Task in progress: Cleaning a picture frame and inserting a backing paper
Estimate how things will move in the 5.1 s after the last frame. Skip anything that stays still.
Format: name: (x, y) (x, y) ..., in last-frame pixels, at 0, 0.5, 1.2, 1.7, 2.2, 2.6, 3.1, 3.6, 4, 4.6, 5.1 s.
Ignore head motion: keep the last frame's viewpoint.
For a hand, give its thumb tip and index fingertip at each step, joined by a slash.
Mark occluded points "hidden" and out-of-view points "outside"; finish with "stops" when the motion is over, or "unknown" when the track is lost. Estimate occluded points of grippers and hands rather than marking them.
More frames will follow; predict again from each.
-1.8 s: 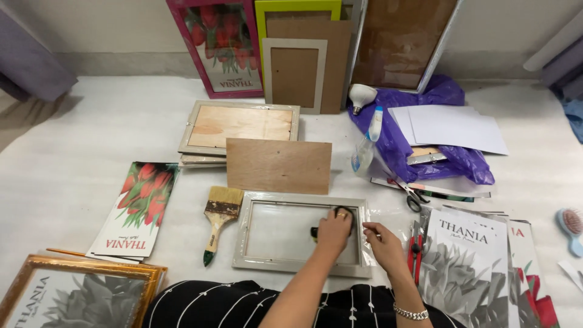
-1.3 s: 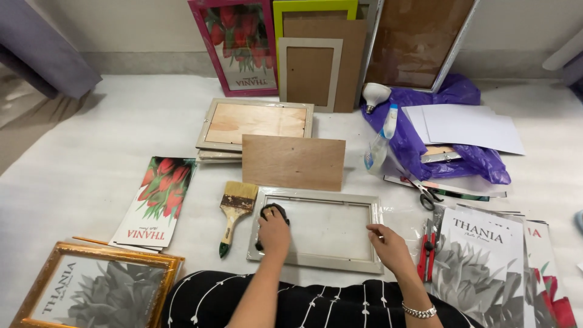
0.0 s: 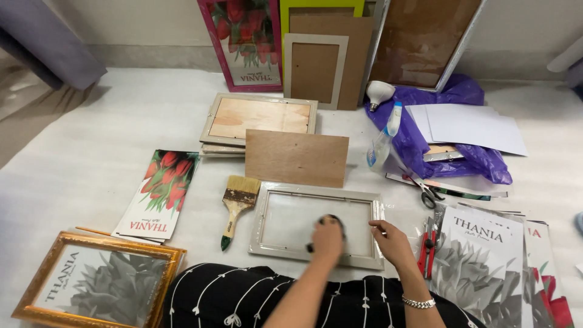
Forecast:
black and yellow wiping cloth: (328, 231) (293, 234) (355, 244) (267, 234) (330, 236) (333, 242) (288, 240) (335, 239) (280, 224) (316, 224) (327, 220)
left hand: (333, 230)/(333, 225) (299, 229)/(303, 227) (366, 236)/(364, 236) (273, 224)/(273, 228) (339, 227)/(339, 231) (338, 236)/(341, 237) (288, 235)/(297, 232) (336, 233)/(344, 233) (279, 219)/(286, 215) (320, 219)/(324, 217) (330, 214)/(331, 210)

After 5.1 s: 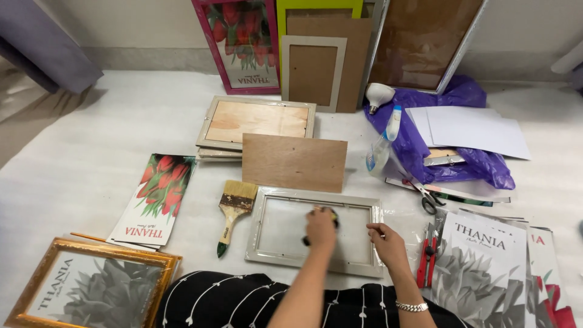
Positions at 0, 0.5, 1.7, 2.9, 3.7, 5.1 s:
black and yellow wiping cloth: (323, 224) (307, 220) (340, 221) (358, 240) (314, 240) (330, 247)
left hand: (327, 218)/(328, 214) (313, 224)/(313, 212) (348, 213)/(346, 210) (368, 234)/(366, 233) (322, 233)/(322, 231) (335, 239)/(339, 242)

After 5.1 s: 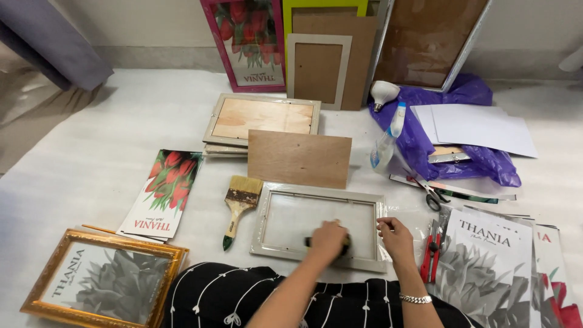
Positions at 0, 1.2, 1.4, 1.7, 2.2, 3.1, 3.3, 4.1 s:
black and yellow wiping cloth: (332, 242) (291, 234) (339, 242) (349, 246) (286, 235) (276, 224) (323, 225) (298, 216)
left hand: (338, 234)/(342, 237) (296, 229)/(306, 229) (344, 236)/(351, 238) (356, 244)/(362, 244) (287, 231)/(297, 227) (280, 219)/(283, 215) (330, 221)/(333, 215) (303, 211)/(304, 203)
right hand: (383, 226)/(378, 223) (379, 228)/(374, 223) (380, 228)/(374, 223) (381, 228)/(376, 224) (382, 226)/(377, 222) (392, 221)/(388, 216) stops

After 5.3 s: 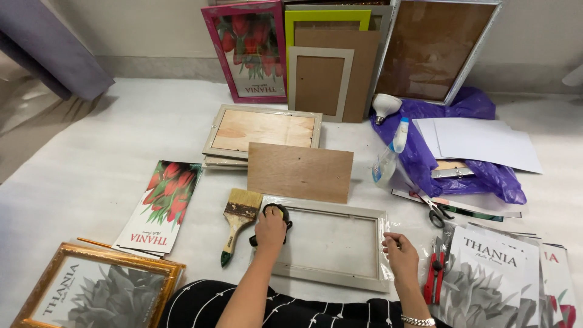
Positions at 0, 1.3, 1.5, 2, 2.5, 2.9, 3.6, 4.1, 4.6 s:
black and yellow wiping cloth: (274, 222) (293, 228) (277, 227) (344, 245) (267, 260) (275, 222) (274, 225) (279, 256) (303, 240)
left hand: (281, 222)/(274, 209) (298, 229)/(300, 221) (285, 229)/(276, 216) (352, 247)/(353, 241) (273, 259)/(273, 254) (281, 216)/(281, 214) (282, 217)/(282, 215) (285, 257)/(288, 253) (309, 241)/(313, 236)

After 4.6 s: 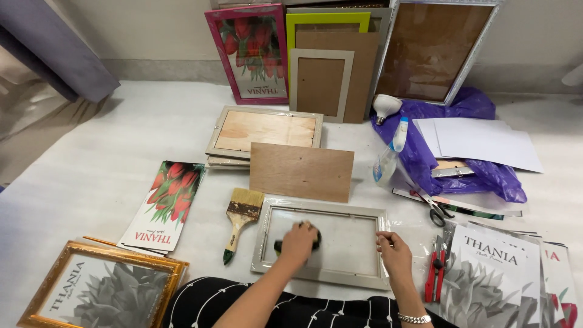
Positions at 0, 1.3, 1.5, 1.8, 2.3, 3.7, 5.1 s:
black and yellow wiping cloth: (302, 239) (336, 227) (340, 259) (348, 232) (355, 254) (366, 263) (350, 256)
left hand: (308, 240)/(312, 235) (339, 231)/(346, 218) (347, 260)/(350, 254) (354, 231)/(358, 221) (364, 254)/(367, 249) (381, 273)/(364, 241) (261, 249)/(251, 241)
right hand: (382, 240)/(376, 236) (385, 239)/(379, 236) (385, 240)/(379, 236) (386, 240)/(380, 235) (385, 239)/(379, 234) (383, 244)/(380, 241) (352, 252)/(354, 246)

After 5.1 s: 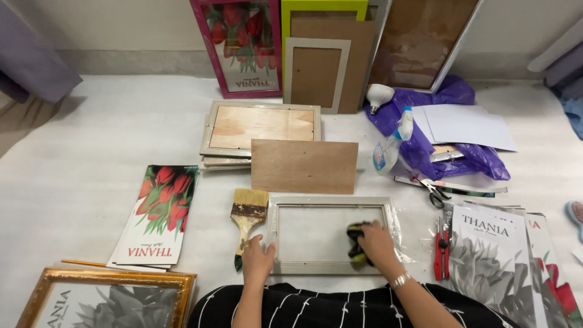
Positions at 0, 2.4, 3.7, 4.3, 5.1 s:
black and yellow wiping cloth: (361, 242) (313, 192) (292, 253) (291, 250) (288, 246)
left hand: (273, 245)/(260, 237) (267, 256)/(257, 247) (271, 251)/(260, 232) (269, 251)/(261, 232) (265, 251)/(263, 231)
right hand: (363, 238)/(363, 232) (277, 194)/(287, 184) (299, 252)/(286, 247) (288, 252)/(280, 248) (286, 253)/(276, 251)

